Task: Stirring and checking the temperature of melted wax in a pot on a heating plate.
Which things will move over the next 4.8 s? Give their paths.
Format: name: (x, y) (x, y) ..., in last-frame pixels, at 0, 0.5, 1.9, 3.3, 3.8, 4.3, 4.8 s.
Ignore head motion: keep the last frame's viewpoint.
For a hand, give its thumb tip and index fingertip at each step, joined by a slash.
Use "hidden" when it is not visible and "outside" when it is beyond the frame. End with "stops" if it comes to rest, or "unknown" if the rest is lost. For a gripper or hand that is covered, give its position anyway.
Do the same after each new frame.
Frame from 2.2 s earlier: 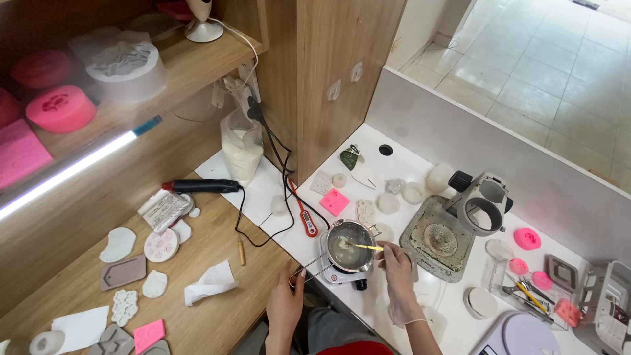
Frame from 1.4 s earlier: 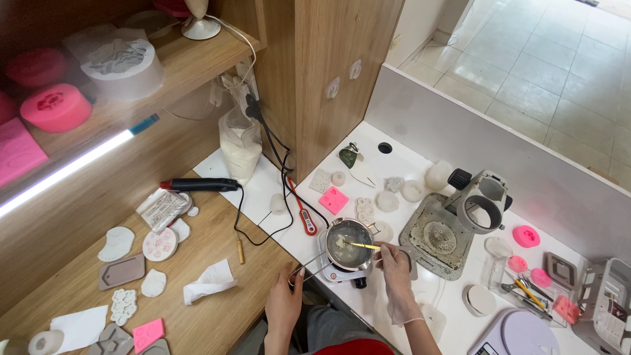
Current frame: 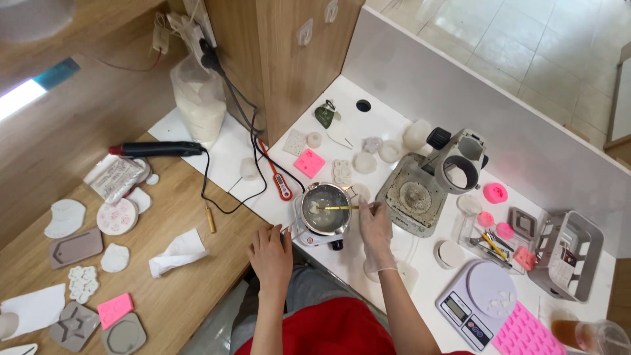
left hand: (289, 229)/(281, 228) (294, 228)/(287, 253) (291, 229)/(289, 249) (288, 230)/(284, 242) stops
right hand: (364, 198)/(368, 206) (359, 207)/(362, 212) (368, 201)/(362, 214) (349, 202)/(342, 214) (353, 199)/(345, 209) (362, 198)/(351, 210) (363, 198)/(355, 209)

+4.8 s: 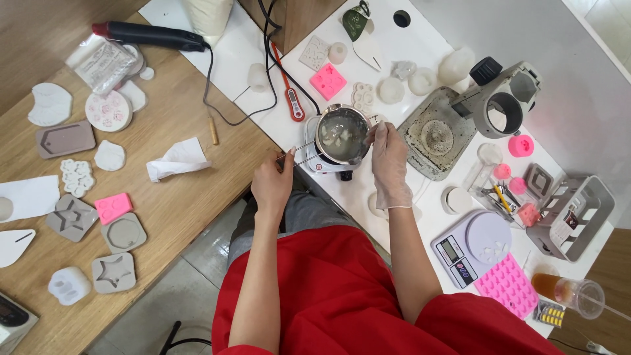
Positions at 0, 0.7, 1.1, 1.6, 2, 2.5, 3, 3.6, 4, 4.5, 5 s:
left hand: (293, 151)/(286, 163) (293, 149)/(290, 165) (293, 151)/(289, 170) (292, 151)/(287, 168) (290, 152)/(284, 161) (283, 152)/(279, 162) (276, 150)/(281, 173) (277, 150)/(280, 177) stops
right hand: (382, 122)/(368, 134) (375, 125)/(358, 134) (374, 128)/(361, 140) (363, 128)/(354, 139) (373, 115)/(366, 126) (379, 115)/(368, 130) (375, 118)/(369, 132) (377, 111)/(368, 127) (368, 117)/(354, 130) (363, 124)/(353, 137) (375, 123)/(373, 134)

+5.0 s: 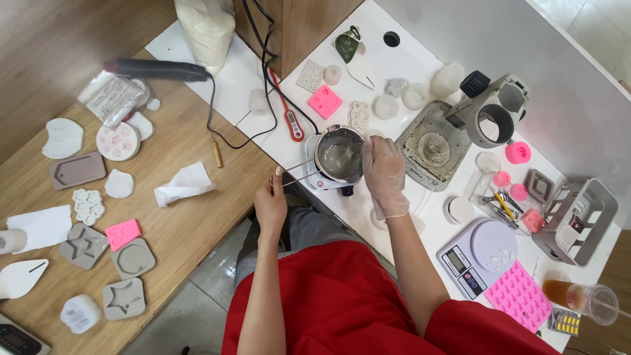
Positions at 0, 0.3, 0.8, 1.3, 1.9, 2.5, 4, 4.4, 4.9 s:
thin yellow-handled stirring tool: (359, 150) (343, 151) (353, 153) (347, 155) (357, 150) (355, 157) (343, 157) (343, 158) (340, 150)
right hand: (368, 138)/(368, 149) (353, 145)/(345, 155) (361, 145)/(357, 153) (358, 157)/(353, 155) (372, 147)/(363, 150) (360, 155)/(355, 158) (355, 160)/(347, 156) (348, 164)/(347, 160) (348, 159)/(342, 154)

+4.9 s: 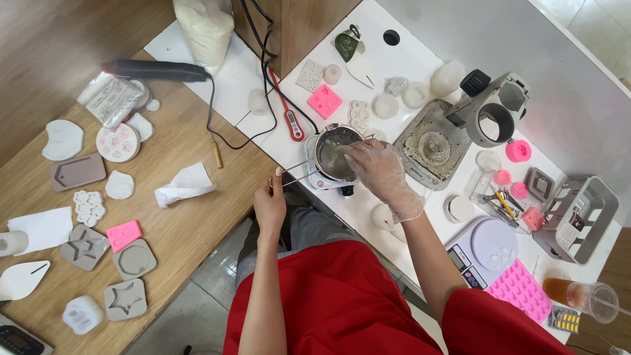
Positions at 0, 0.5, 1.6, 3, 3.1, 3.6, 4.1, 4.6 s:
thin yellow-handled stirring tool: (339, 149) (335, 160) (340, 149) (339, 153) (334, 152) (343, 161) (347, 170) (355, 162)
right hand: (347, 157)/(341, 152) (339, 165)/(334, 160) (344, 154)/(339, 160) (343, 151)/(338, 158) (338, 154)/(334, 161) (354, 149)/(348, 156) (352, 158)/(347, 177) (372, 147)/(363, 163)

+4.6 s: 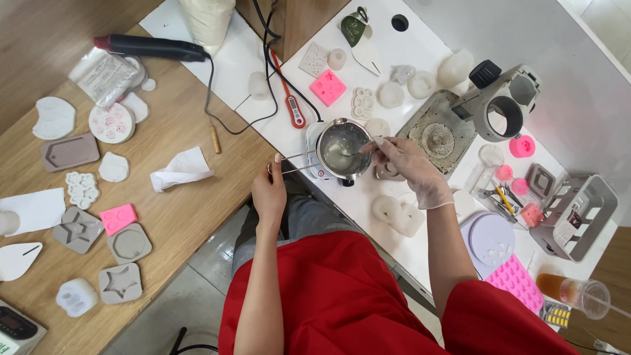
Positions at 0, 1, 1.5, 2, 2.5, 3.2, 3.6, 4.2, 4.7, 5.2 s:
thin yellow-handled stirring tool: (358, 153) (366, 159) (369, 149) (362, 147) (370, 144) (362, 136) (366, 138) (348, 133) (344, 140) (344, 145)
left hand: (274, 160)/(280, 177) (288, 158)/(289, 166) stops
right hand: (376, 138)/(366, 154) (382, 136)/(373, 155) (372, 137)/(367, 159) (370, 135)/(360, 144) (387, 125)/(378, 143) (375, 114)/(368, 131) (381, 110)/(371, 130) (354, 122)/(349, 132) (352, 141)/(346, 141) (362, 146)/(351, 149)

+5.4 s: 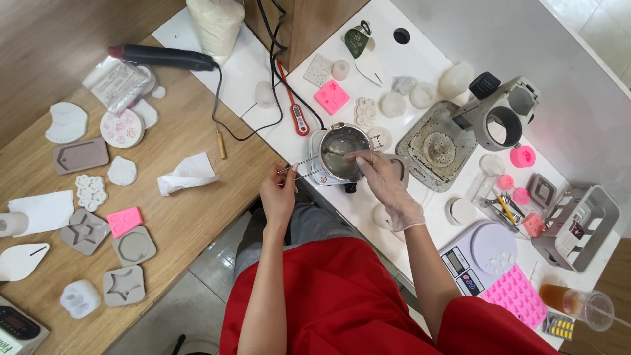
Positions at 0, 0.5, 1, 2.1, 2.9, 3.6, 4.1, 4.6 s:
thin yellow-handled stirring tool: (340, 155) (351, 165) (357, 156) (363, 157) (370, 157) (364, 154) stops
left hand: (294, 166)/(295, 175) (294, 166)/(294, 175) (294, 167)/(294, 175) (294, 168)/(293, 177) (294, 169)/(280, 162) (306, 177)/(294, 161) stops
right hand: (358, 159)/(347, 161) (362, 159)/(351, 167) (375, 145)/(361, 155) (385, 146)/(372, 155) (390, 150)/(376, 152) (385, 149)/(372, 155) (394, 148)/(376, 155) (385, 150)/(371, 158)

